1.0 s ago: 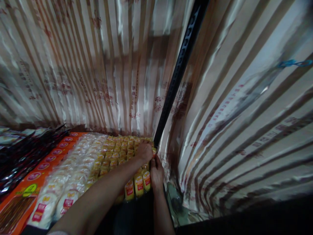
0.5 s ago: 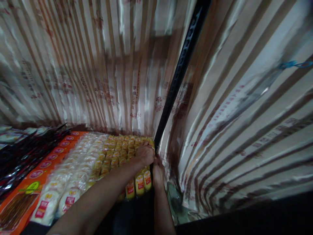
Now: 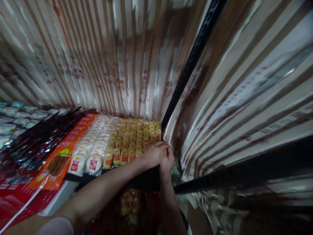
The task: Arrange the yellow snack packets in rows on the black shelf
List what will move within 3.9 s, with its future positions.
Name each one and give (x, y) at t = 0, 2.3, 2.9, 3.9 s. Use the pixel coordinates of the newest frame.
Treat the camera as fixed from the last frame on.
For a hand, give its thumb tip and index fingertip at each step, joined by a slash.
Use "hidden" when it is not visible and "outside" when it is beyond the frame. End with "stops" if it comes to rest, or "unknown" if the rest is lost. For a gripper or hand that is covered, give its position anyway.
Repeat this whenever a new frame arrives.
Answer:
yellow snack packet: hidden (136, 204) (150, 178) (164, 138)
left hand: (163, 150)/(168, 149) (134, 196)/(131, 189) (147, 174)/(150, 167) (162, 137)/(165, 137)
right hand: (163, 151)/(163, 145) (144, 212)/(138, 201) (154, 183)/(153, 174) (163, 146)/(166, 140)

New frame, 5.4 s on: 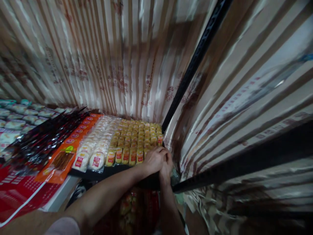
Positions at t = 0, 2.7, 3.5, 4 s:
yellow snack packet: hidden (136, 197) (159, 159) (166, 147)
left hand: (164, 156)/(169, 154) (123, 209)/(127, 192) (155, 161)/(164, 156) (165, 144)/(171, 141)
right hand: (163, 156)/(162, 151) (142, 209)/(141, 208) (160, 173)/(163, 163) (165, 155)/(169, 148)

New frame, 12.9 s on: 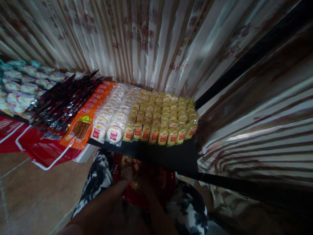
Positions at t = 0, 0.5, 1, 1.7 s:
yellow snack packet: hidden hidden (150, 168) (181, 149)

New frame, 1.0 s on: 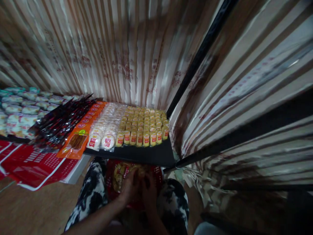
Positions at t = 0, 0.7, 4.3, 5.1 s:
yellow snack packet: (141, 172) (163, 149) (167, 137) (167, 137)
left hand: (137, 179)/(138, 169) (162, 151)/(162, 145) (128, 174)/(130, 174) unknown
right hand: (144, 180)/(145, 174) (165, 158)/(167, 149) (136, 168)/(137, 166) (143, 182)/(145, 175)

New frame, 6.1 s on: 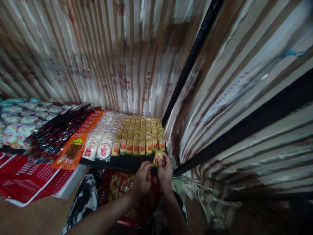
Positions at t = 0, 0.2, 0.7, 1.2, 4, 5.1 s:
yellow snack packet: (158, 158) (159, 152) (157, 149) stops
left hand: (148, 172)/(154, 167) (151, 168)/(157, 159) (152, 165)/(156, 154) (155, 162)/(158, 154) unknown
right hand: (160, 158)/(163, 152) (160, 153)/(162, 148) (160, 152)/(161, 146) (161, 153)/(163, 146) (128, 188)/(127, 184) (150, 181)/(154, 170)

